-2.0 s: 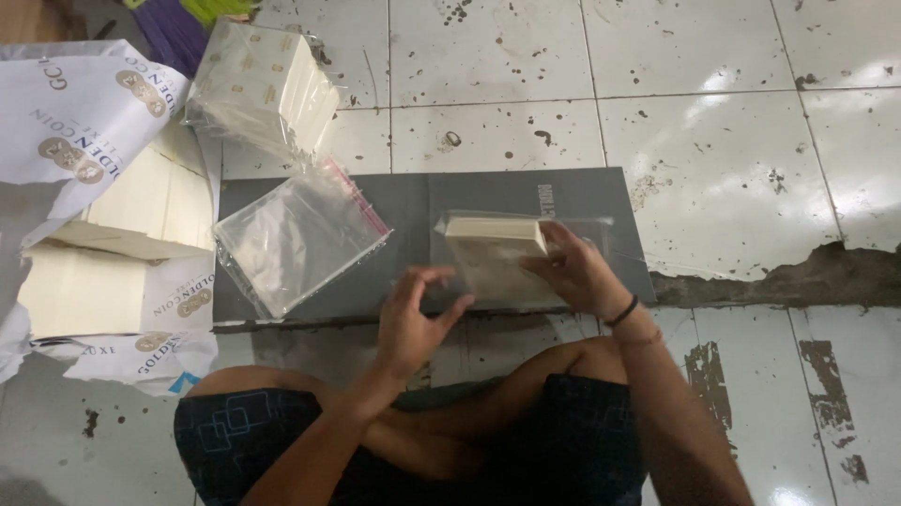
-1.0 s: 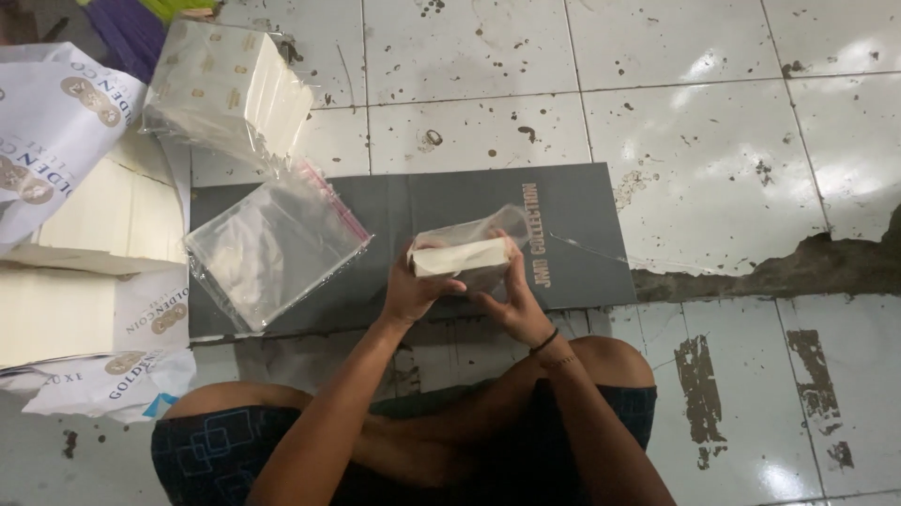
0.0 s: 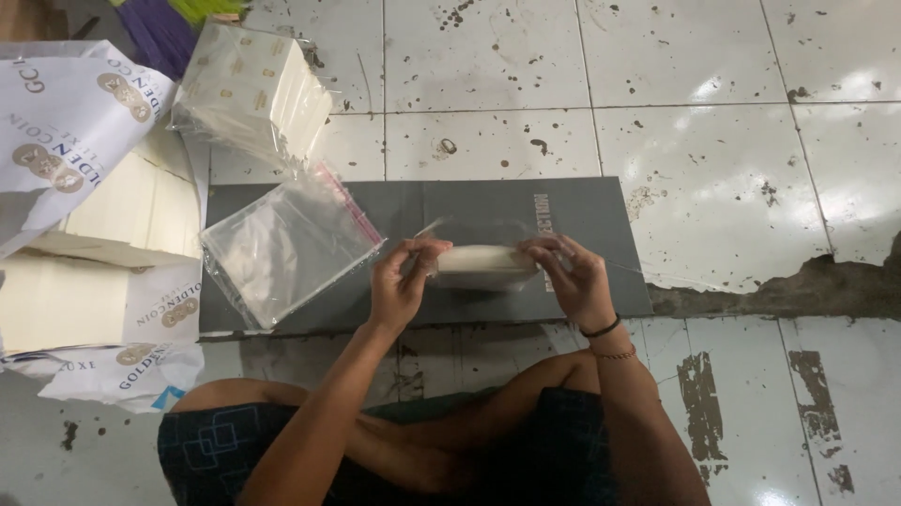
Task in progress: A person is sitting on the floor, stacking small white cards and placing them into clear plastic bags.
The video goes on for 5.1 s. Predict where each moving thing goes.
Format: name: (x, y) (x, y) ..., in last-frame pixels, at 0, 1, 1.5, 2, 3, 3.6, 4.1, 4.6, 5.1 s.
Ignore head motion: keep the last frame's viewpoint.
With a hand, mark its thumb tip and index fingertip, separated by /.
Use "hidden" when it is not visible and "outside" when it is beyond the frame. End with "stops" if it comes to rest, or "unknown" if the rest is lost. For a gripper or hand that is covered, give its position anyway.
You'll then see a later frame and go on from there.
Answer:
thin clear adhesive backing strip: hidden hidden hidden hidden (753, 182) (656, 214) stops
left hand: (442, 246)/(447, 245) (425, 201)/(426, 201) (422, 202)/(423, 199) (423, 202)/(424, 199) (425, 198)/(428, 206) (421, 222)/(419, 222) (425, 227)/(433, 222) (428, 212)/(431, 225) (426, 251)/(413, 247)
right hand: (527, 246)/(526, 247) (482, 195)/(482, 191) (431, 197)/(440, 198) (430, 195)/(441, 199) (699, 193)/(716, 172) (524, 220)/(527, 217) (524, 229)/(519, 224) (523, 211)/(521, 232) (531, 251)/(531, 246)

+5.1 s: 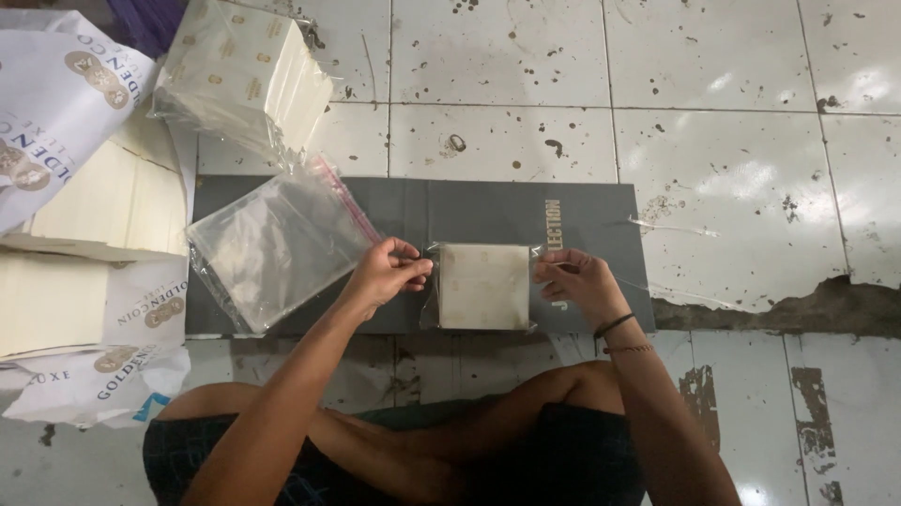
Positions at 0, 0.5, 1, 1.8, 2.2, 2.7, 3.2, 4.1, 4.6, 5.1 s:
clear plastic bag of white cards: (483, 285) (481, 293) (481, 291) (467, 297) (491, 294) (493, 286) (497, 282) (279, 219) (135, 10) (171, 46)
left hand: (430, 263)/(415, 256) (433, 276)/(419, 272) (451, 286)/(439, 279) (434, 281)/(408, 273) (461, 307)/(453, 262) (479, 311)/(470, 254) (471, 300)/(468, 281) (268, 218)/(277, 251) (113, 54)/(162, 87) (144, 102)/(170, 119)
right hand: (542, 267)/(541, 261) (531, 281)/(530, 274) (520, 281)/(524, 288) (499, 297)/(528, 258) (521, 302)/(518, 268) (504, 304)/(527, 249) (510, 294)/(516, 267) (345, 222)/(347, 226) outside/(232, 16) (233, 19)/(298, 14)

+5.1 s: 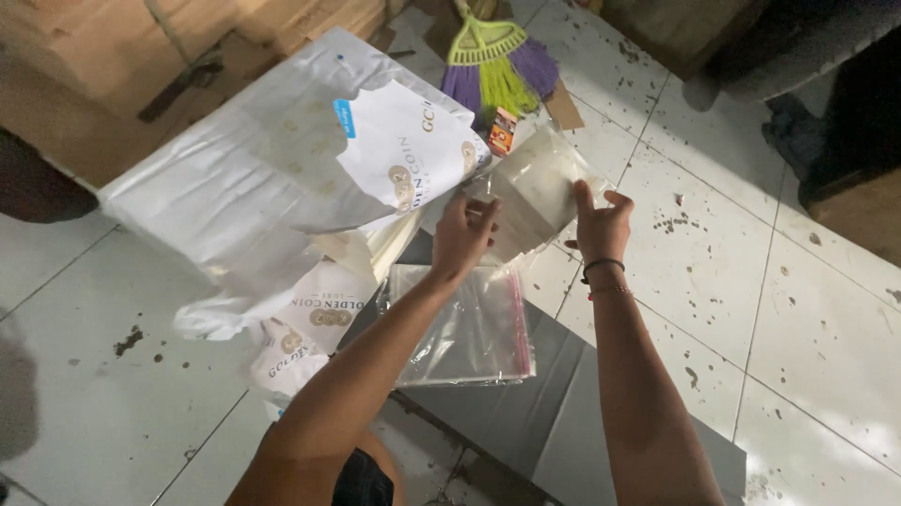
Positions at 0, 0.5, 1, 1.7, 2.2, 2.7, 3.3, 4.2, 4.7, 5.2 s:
clear plastic bag of white cards: (543, 180) (563, 183) stops
thick stack of white cards: hidden hidden hidden hidden hidden hidden (389, 244) (376, 292) (611, 425) (659, 486)
left hand: (504, 203)/(490, 211) (361, 301)/(334, 284) (303, 209)/(310, 219) (304, 218)/(316, 193) (308, 229)/(314, 217) (318, 227)/(333, 223) (342, 225)/(347, 236) (296, 286)/(338, 287) (585, 476)/(566, 399) outside/(642, 424)
right hand: (578, 181)/(608, 196) (455, 279)/(458, 271) (418, 237)/(410, 237) (370, 221)/(417, 203) (383, 216)/(421, 221) (372, 228)/(414, 231) (363, 235)/(410, 238) (403, 295)/(438, 271) (601, 492)/(642, 402) outside/(695, 468)

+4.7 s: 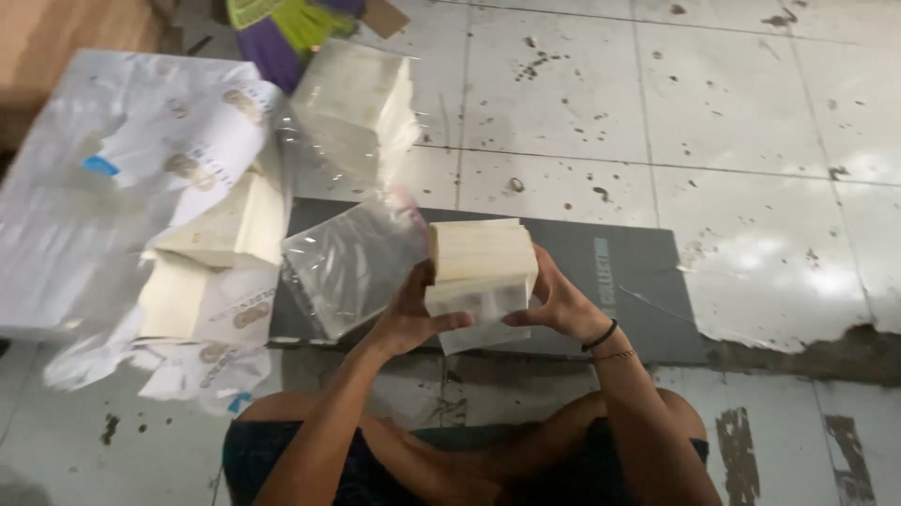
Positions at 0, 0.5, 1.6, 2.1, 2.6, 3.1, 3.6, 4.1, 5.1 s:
thick stack of white cards: (481, 267) (567, 296) (558, 292) (584, 274) (681, 241) (675, 236) (648, 245) stops
left hand: (474, 318)/(449, 269) (566, 337)/(533, 254) (557, 329)/(538, 264) (590, 313)/(559, 260) (711, 211)/(645, 238) (703, 212)/(628, 227) (647, 242)/(618, 247) (418, 266)/(423, 260) (279, 274)/(279, 272)
right hand: (494, 323)/(505, 234) (574, 340)/(603, 265) (660, 288)/(675, 240) (611, 309)/(613, 260) (712, 219)/(680, 244) (705, 223)/(686, 241) (682, 242)/(661, 252) (621, 233)/(640, 225) (237, 224)/(257, 223)

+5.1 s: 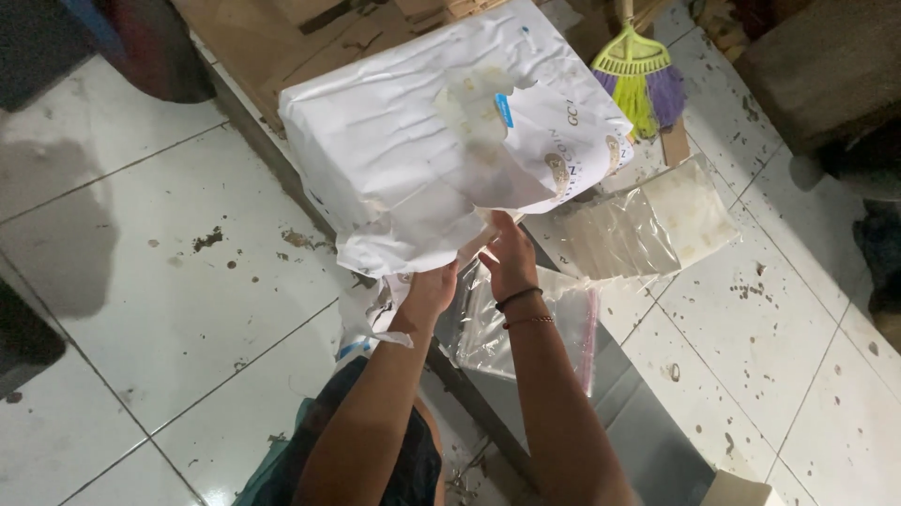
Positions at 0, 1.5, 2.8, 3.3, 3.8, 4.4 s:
thick stack of white cards: (476, 242) (627, 392) outside outside outside outside
left hand: (452, 256)/(447, 250) (564, 388)/(521, 341) outside/(714, 457) outside/(683, 436) (774, 503)/(715, 442) outside/(730, 471)
right hand: (493, 208)/(489, 212) (644, 415)/(618, 396) outside outside outside/(762, 477) outside

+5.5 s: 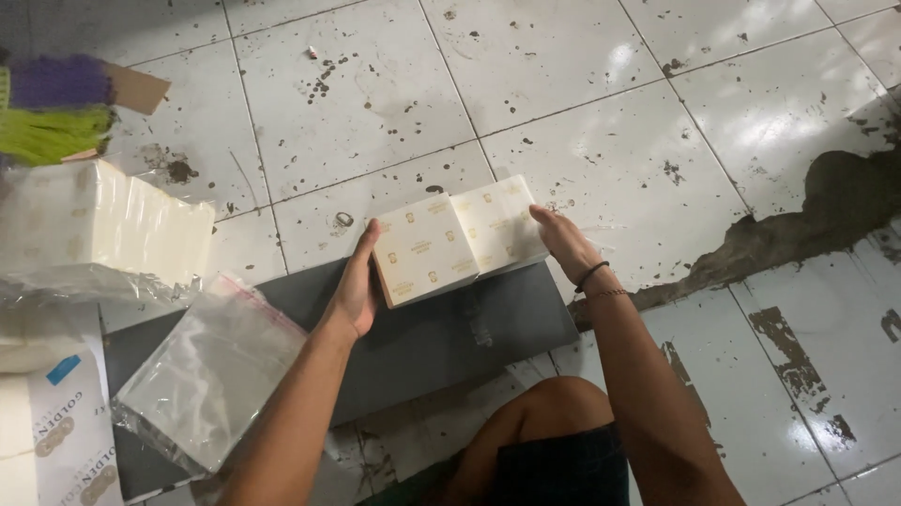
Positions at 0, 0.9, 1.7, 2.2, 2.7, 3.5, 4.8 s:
thick stack of white cards: (424, 250) (416, 250) (408, 270) stops
thin stack of white cards: hidden hidden (387, 258) (315, 282) (348, 288) (354, 283) (332, 284)
left hand: (388, 203)/(396, 223) (359, 244)/(361, 248) (338, 247)/(357, 246) (282, 291)/(289, 285) (324, 294)/(317, 292) (324, 293)/(307, 287) (387, 286)/(350, 257)
right hand: (532, 204)/(527, 207) (477, 215)/(486, 204) (401, 244)/(440, 226) (317, 278)/(353, 251) (349, 364)/(343, 331) (385, 359)/(380, 333) (491, 253)/(486, 236)

